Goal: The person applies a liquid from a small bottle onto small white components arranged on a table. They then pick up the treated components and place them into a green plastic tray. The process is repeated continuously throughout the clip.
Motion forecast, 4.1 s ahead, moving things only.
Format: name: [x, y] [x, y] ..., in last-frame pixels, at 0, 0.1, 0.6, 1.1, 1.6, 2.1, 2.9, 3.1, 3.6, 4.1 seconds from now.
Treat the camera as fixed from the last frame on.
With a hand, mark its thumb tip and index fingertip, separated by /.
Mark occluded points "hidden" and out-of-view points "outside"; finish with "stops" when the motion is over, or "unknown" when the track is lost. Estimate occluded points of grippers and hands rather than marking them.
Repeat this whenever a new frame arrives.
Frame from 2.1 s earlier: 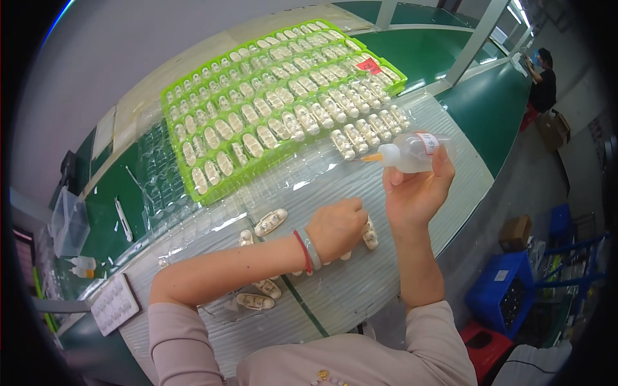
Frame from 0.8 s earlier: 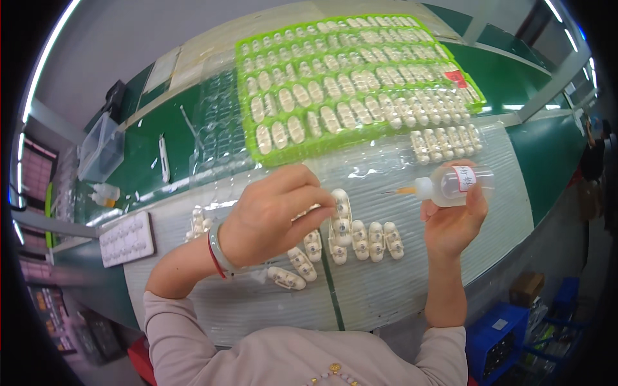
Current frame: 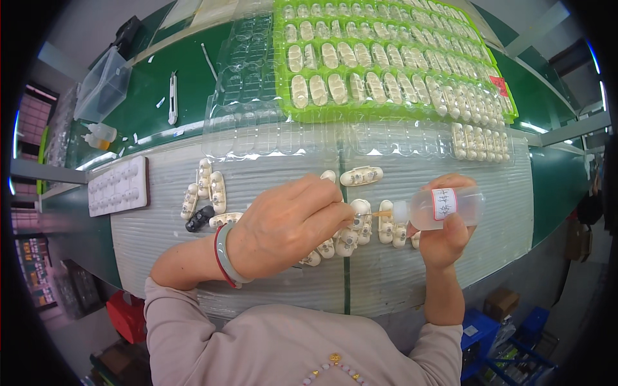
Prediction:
clear squeeze bottle with needle tip: [439, 207] [440, 206] [440, 207] [437, 211] [436, 210] [438, 209] [429, 221] [429, 222] [433, 220] [426, 222]
white oval component: [354, 226] [355, 225] [351, 226] [351, 228] [349, 227] [350, 224] [344, 222] [344, 222] [340, 217] hidden
left hand: [331, 224]/[345, 213] [332, 225]/[347, 215] [330, 224]/[346, 213] [332, 223]/[347, 212] [333, 224]/[346, 211] [330, 220]/[341, 210] [325, 216]/[335, 205] [326, 215]/[335, 206] [322, 210]/[331, 200] unknown
right hand: [450, 215]/[443, 182] [449, 213]/[443, 182] [448, 214]/[444, 181] [444, 218]/[442, 184] [442, 220]/[440, 184] [444, 218]/[443, 183] [433, 234]/[432, 191] [433, 233]/[431, 190] [436, 233]/[433, 190] [432, 236]/[430, 192]

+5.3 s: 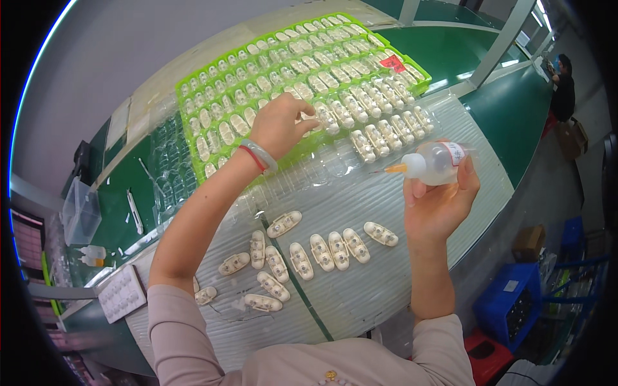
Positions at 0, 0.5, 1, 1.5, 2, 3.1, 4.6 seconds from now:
clear squeeze bottle with needle tip: [436, 162] [434, 160] [419, 164] [338, 219] [334, 225] [335, 228] [335, 239]
white oval component: [327, 119] [330, 119] [322, 139] [268, 277] [269, 275] [271, 274] [263, 268]
left hand: [320, 128]/[312, 120] [321, 116]/[315, 114] [306, 136]/[302, 132] [259, 274]/[259, 264] [259, 274]/[262, 264] [258, 269]/[261, 263] [254, 262]/[252, 257]
right hand: [473, 158]/[441, 139] [467, 154]/[437, 138] [449, 153]/[419, 141] [346, 220]/[334, 199] [334, 228]/[333, 202] [336, 234]/[334, 205] [336, 249]/[331, 213]

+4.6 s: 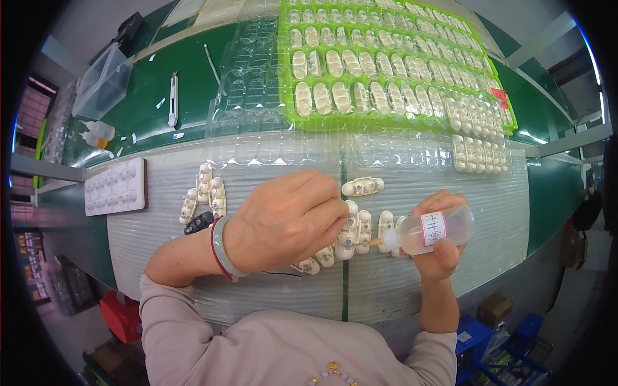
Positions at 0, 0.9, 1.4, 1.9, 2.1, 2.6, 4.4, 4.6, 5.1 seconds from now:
clear squeeze bottle with needle tip: [432, 230] [430, 232] [426, 233] [472, 205] [472, 205] [465, 194] [447, 225] [427, 226] [417, 226]
white oval component: [347, 230] [345, 228] [345, 229] [326, 220] [224, 220] [172, 191] [178, 186] stops
white oval component: [459, 153] [459, 153] [459, 153] [459, 153] [459, 153] hidden [328, 251] stops
left hand: [331, 218]/[340, 213] [328, 216]/[340, 209] [329, 216]/[338, 210] [300, 208]/[304, 202] [212, 208]/[211, 204] [166, 182]/[166, 178] [314, 232]/[324, 224] [319, 245]/[328, 236] [319, 248]/[328, 239]
right hand: [438, 241]/[432, 202] [433, 244]/[429, 204] [432, 244]/[426, 204] [502, 205]/[474, 179] [499, 205]/[473, 180] [490, 195]/[469, 174] [467, 232]/[444, 198] [440, 233]/[427, 201] [423, 233]/[418, 202]

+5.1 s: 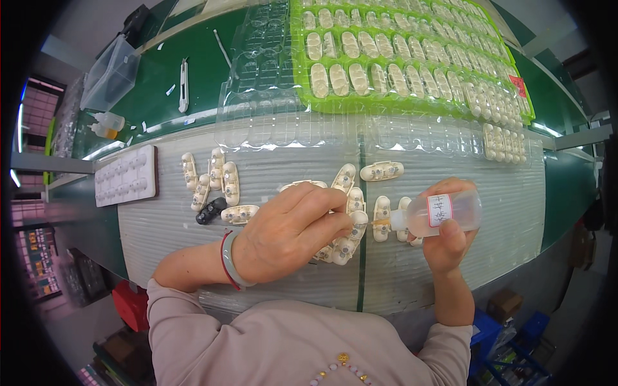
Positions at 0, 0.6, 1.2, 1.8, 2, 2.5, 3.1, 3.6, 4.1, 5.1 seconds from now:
clear squeeze bottle with needle tip: [437, 213] [439, 217] [437, 215] [438, 224] [435, 226] [434, 225] [433, 230] [423, 258] [428, 252] [467, 187]
white oval component: [351, 237] [350, 237] [350, 236] [350, 234] [350, 232] [348, 231] [346, 225] [345, 222] [347, 219] [162, 179]
left hand: [335, 235]/[346, 225] [336, 233]/[346, 223] [334, 228]/[346, 218] [333, 225]/[342, 216] [333, 222]/[341, 214] [332, 221]/[340, 213] [331, 218]/[337, 208] [329, 216]/[333, 208] [325, 214]/[329, 208] [167, 173]/[165, 169]
right hand: [444, 220]/[439, 188] [444, 226]/[441, 190] [443, 223]/[439, 188] [444, 236]/[440, 195] [439, 239]/[436, 197] [438, 237]/[435, 195] [438, 247]/[435, 200] [411, 289]/[435, 233] [416, 267]/[441, 222] [492, 182]/[469, 166]

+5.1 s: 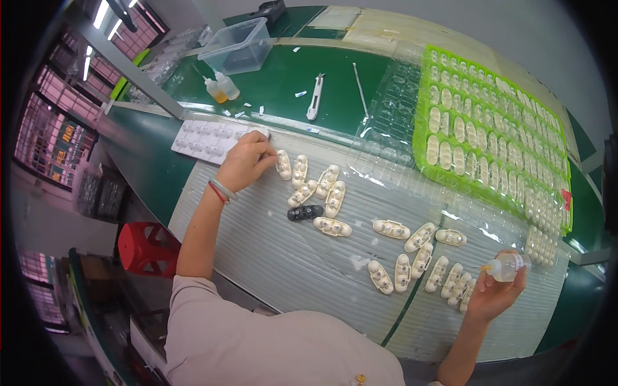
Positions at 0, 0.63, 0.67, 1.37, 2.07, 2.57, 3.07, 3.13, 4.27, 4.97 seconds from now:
clear squeeze bottle with needle tip: [506, 266] [497, 265] [497, 266] [511, 267] [496, 282] [492, 279] stops
white oval component: [531, 239] [531, 239] [531, 239] [543, 218] [434, 272] [432, 272] [434, 272] [434, 272] [435, 267] [436, 260]
left hand: [273, 161]/[271, 157] [517, 222]/[521, 216] [521, 225]/[524, 220] [538, 206]/[539, 201] [424, 262]/[439, 258] [420, 262]/[438, 259] [422, 260]/[437, 257] [422, 260]/[437, 256] [423, 255]/[436, 251] [423, 247]/[437, 243]
right hand: [525, 266]/[512, 250] [509, 268]/[500, 250] [509, 267]/[500, 249] [519, 273]/[516, 251] [498, 290]/[503, 264] [496, 286]/[500, 263] stops

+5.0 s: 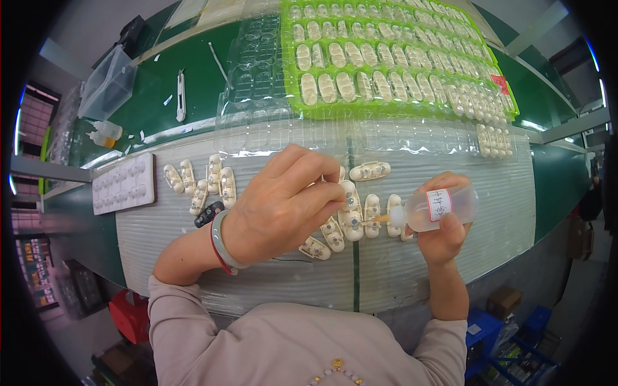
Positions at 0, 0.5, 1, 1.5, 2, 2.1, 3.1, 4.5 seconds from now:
clear squeeze bottle with needle tip: [436, 207] [436, 216] [434, 221] [458, 187] [458, 185] [450, 187] [453, 183] [428, 213]
white oval component: [351, 211] [347, 208] [346, 205] [239, 205] [174, 208] stops
white oval component: [483, 140] [483, 140] [483, 140] [483, 140] [483, 140] [483, 140] [483, 140] [342, 242]
left hand: [329, 203]/[339, 195] [326, 201]/[334, 193] [325, 200]/[331, 192] [222, 205]/[220, 196] [155, 207]/[152, 197] [150, 193]/[147, 179] [474, 122]/[473, 120] [325, 231]/[336, 223]
right hand: [447, 215]/[437, 183] [442, 227]/[439, 189] [433, 239]/[441, 196] [482, 184]/[461, 165] [481, 181]/[463, 163] [474, 185]/[458, 165] [466, 183]/[446, 162] [428, 224]/[430, 185]

